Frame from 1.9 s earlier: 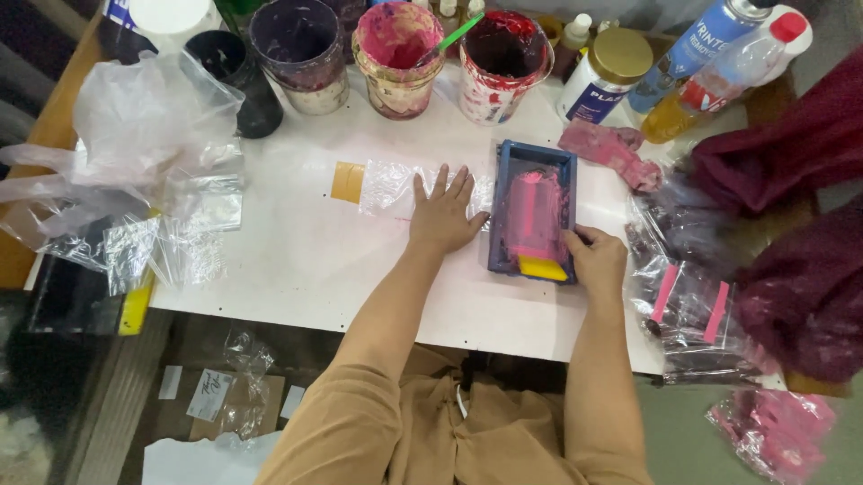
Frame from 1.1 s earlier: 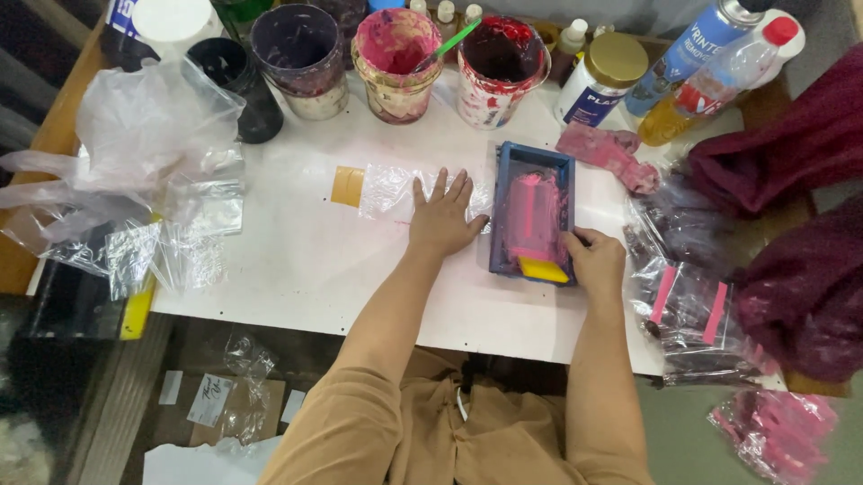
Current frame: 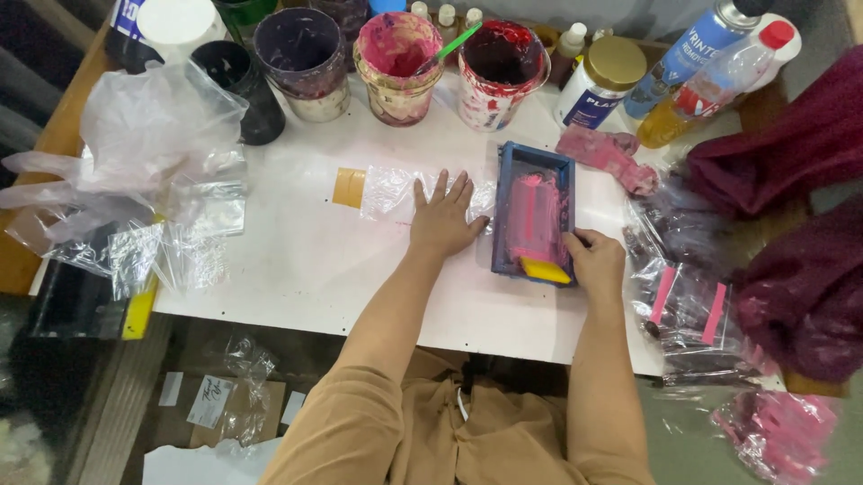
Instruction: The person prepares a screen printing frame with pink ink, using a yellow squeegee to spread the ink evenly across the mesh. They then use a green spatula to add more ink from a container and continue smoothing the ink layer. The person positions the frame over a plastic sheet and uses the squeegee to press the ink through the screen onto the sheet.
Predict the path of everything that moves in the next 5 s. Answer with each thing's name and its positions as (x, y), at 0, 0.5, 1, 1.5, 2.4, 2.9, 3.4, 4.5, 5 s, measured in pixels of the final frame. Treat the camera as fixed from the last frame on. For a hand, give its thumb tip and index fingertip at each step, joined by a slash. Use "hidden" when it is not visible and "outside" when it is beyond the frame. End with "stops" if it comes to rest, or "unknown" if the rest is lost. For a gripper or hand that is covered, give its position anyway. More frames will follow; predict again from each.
blue screen printing frame: (534, 213) (535, 213) (608, 203) (650, 198) (510, 207) (482, 188) (486, 200) stops
yellow squeegee: (545, 271) (548, 271) (618, 276) (658, 273) (515, 266) (472, 253) (492, 260) stops
left hand: (485, 219)/(470, 185) (485, 218)/(470, 185) (483, 209)/(470, 179) (470, 199)/(462, 174) (471, 215)/(470, 202) (440, 207)/(436, 186) (469, 284)/(447, 197) (463, 267)/(446, 193) (466, 270)/(451, 197)
right hand: (566, 235)/(574, 232) (567, 235)/(573, 232) (625, 238)/(628, 236) (669, 236)/(673, 235) (542, 232)/(548, 228) (514, 254)/(512, 229) (524, 271)/(521, 254) (514, 272)/(515, 266) (517, 273)/(518, 267)

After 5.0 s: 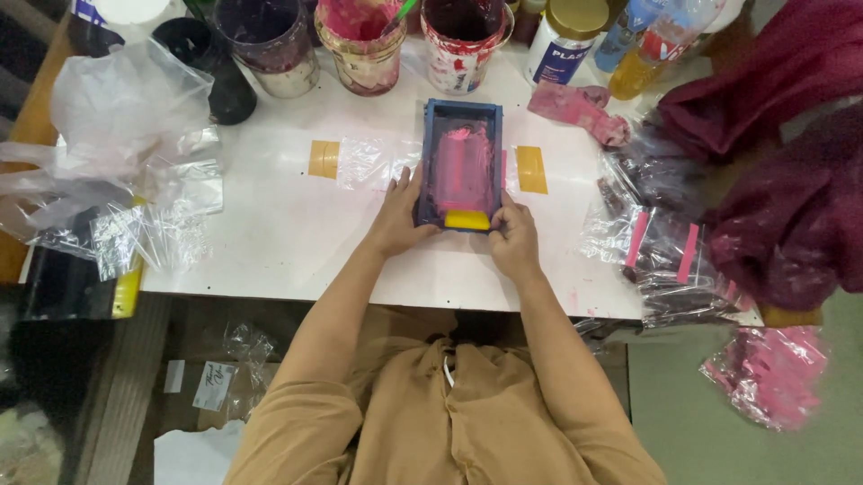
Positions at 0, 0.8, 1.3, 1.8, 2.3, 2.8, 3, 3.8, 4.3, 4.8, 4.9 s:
left hand: (444, 234)/(425, 163) (443, 238)/(423, 168) (442, 237)/(422, 166) (442, 236)/(422, 164) (443, 235)/(421, 164) (442, 235)/(423, 165) (443, 236)/(431, 171) (441, 236)/(435, 186) (442, 236)/(436, 187) (432, 213)/(415, 166) (418, 201)/(403, 162)
right hand: (497, 235)/(496, 229) (500, 242)/(501, 238) (500, 239)/(500, 238) (498, 240)/(499, 236) (498, 239)/(500, 237) (496, 239)/(498, 237) (497, 239)/(498, 237) (494, 238)/(494, 222) (494, 237)/(493, 205) stops

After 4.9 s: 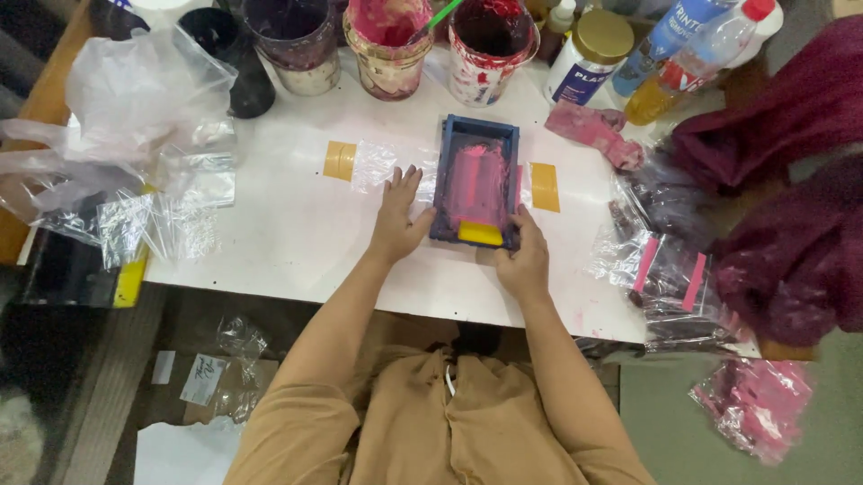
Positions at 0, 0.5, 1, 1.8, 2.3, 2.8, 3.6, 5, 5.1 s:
yellow squeegee: (480, 234) (480, 234) (480, 234) (480, 234) (480, 234) (480, 234) (487, 202) (474, 214) (474, 209)
left hand: (434, 211)/(422, 171) (444, 201)/(454, 148) (438, 191)/(444, 181) (444, 209)/(447, 192) (444, 208)/(448, 190) (445, 222)/(448, 189) stops
right hand: (504, 254)/(510, 219) (508, 252)/(512, 222) (509, 251)/(512, 223) (509, 252)/(512, 225) (510, 246)/(514, 223) (506, 251)/(509, 224) (490, 201)/(492, 201) (482, 225)/(487, 221) (483, 214)/(486, 211)

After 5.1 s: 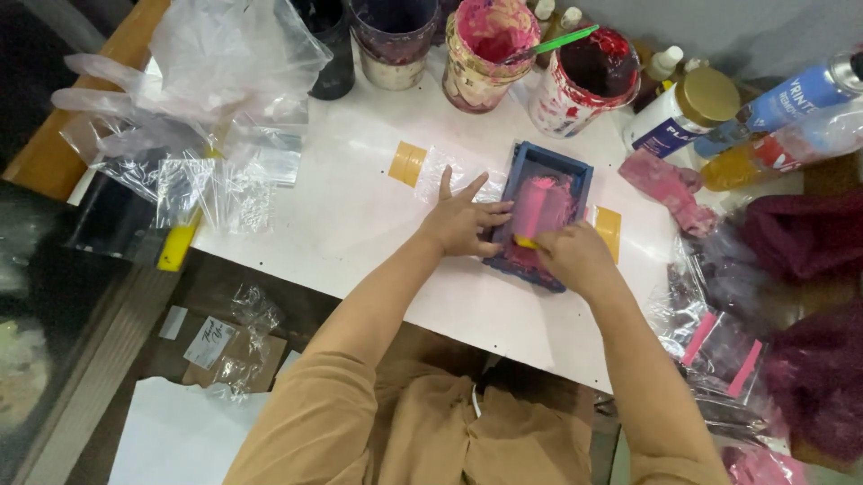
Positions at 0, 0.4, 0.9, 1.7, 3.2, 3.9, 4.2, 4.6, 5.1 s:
yellow squeegee: (529, 242) (557, 176) (547, 188) (552, 202) (523, 243) (552, 174) (548, 179) (530, 211) (536, 246)
right hand: (537, 251)/(541, 248) (564, 181)/(565, 174) (552, 192)/(555, 189) (559, 208)/(556, 197) (533, 248)/(530, 253) (560, 180)/(556, 171) (553, 182)/(549, 175) (539, 212)/(535, 215) (542, 253)/(539, 245)

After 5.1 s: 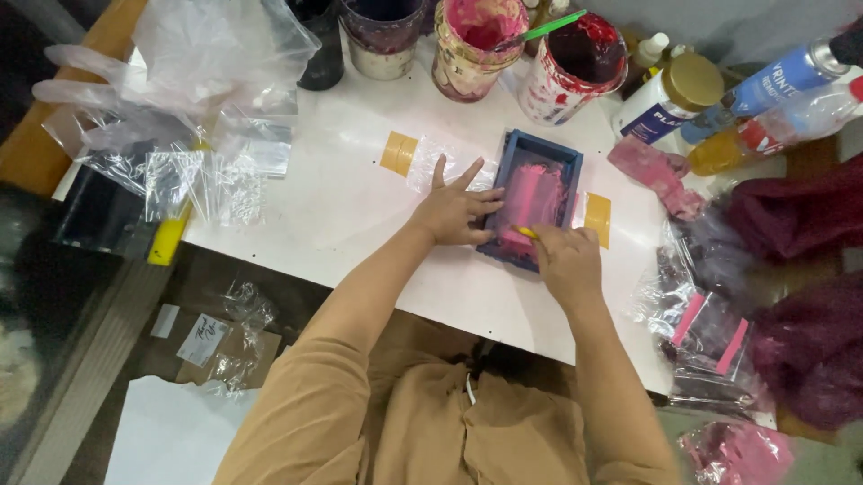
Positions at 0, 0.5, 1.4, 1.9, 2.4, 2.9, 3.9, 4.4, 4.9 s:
blue screen printing frame: (531, 201) (531, 201) (535, 204) (536, 207) (537, 207) (537, 206) (539, 205) (626, 215) (555, 190)
yellow squeegee: (529, 233) (526, 257) (526, 257) (526, 257) (526, 257) (531, 259) (533, 258) (609, 269) (540, 247)
left hand: (491, 236)/(504, 204) (473, 188)/(477, 159) (490, 202)/(494, 176) (490, 203)/(494, 176) unknown
right hand: (534, 239)/(531, 231) (570, 249)/(585, 238) (561, 255)/(572, 244) (561, 256)/(572, 242) (563, 256)/(573, 244) (563, 256)/(573, 244) (563, 256)/(572, 243) (632, 272)/(639, 260) (571, 247)/(582, 233)

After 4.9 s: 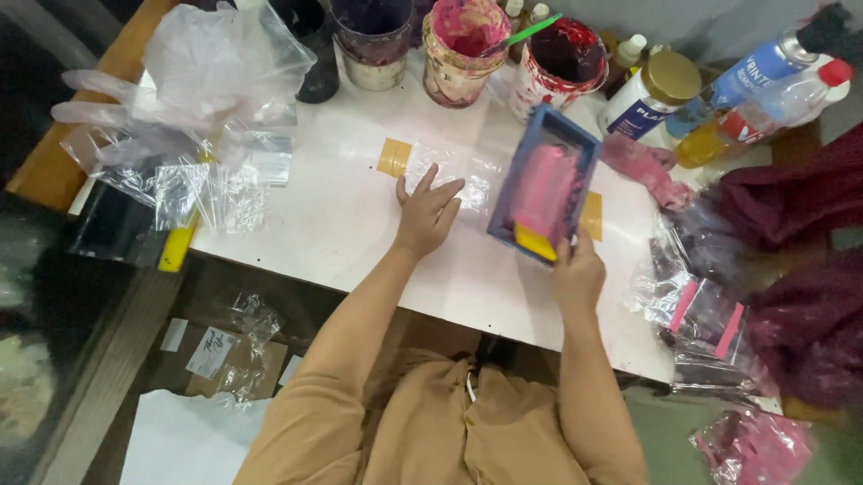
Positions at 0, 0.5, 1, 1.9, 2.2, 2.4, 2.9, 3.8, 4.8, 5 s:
blue screen printing frame: (545, 186) (485, 178) (482, 178) stops
yellow squeegee: (535, 242) (472, 230) stops
left hand: (457, 201)/(464, 184) (448, 215)/(448, 193) (442, 215)/(443, 193) (440, 215)/(443, 192) (438, 214)/(441, 192) (438, 215)/(441, 192) (435, 215)/(438, 201) stops
right hand: (565, 240)/(575, 226) (501, 230)/(516, 208) (499, 244)/(515, 208) (513, 248)/(512, 211) stops

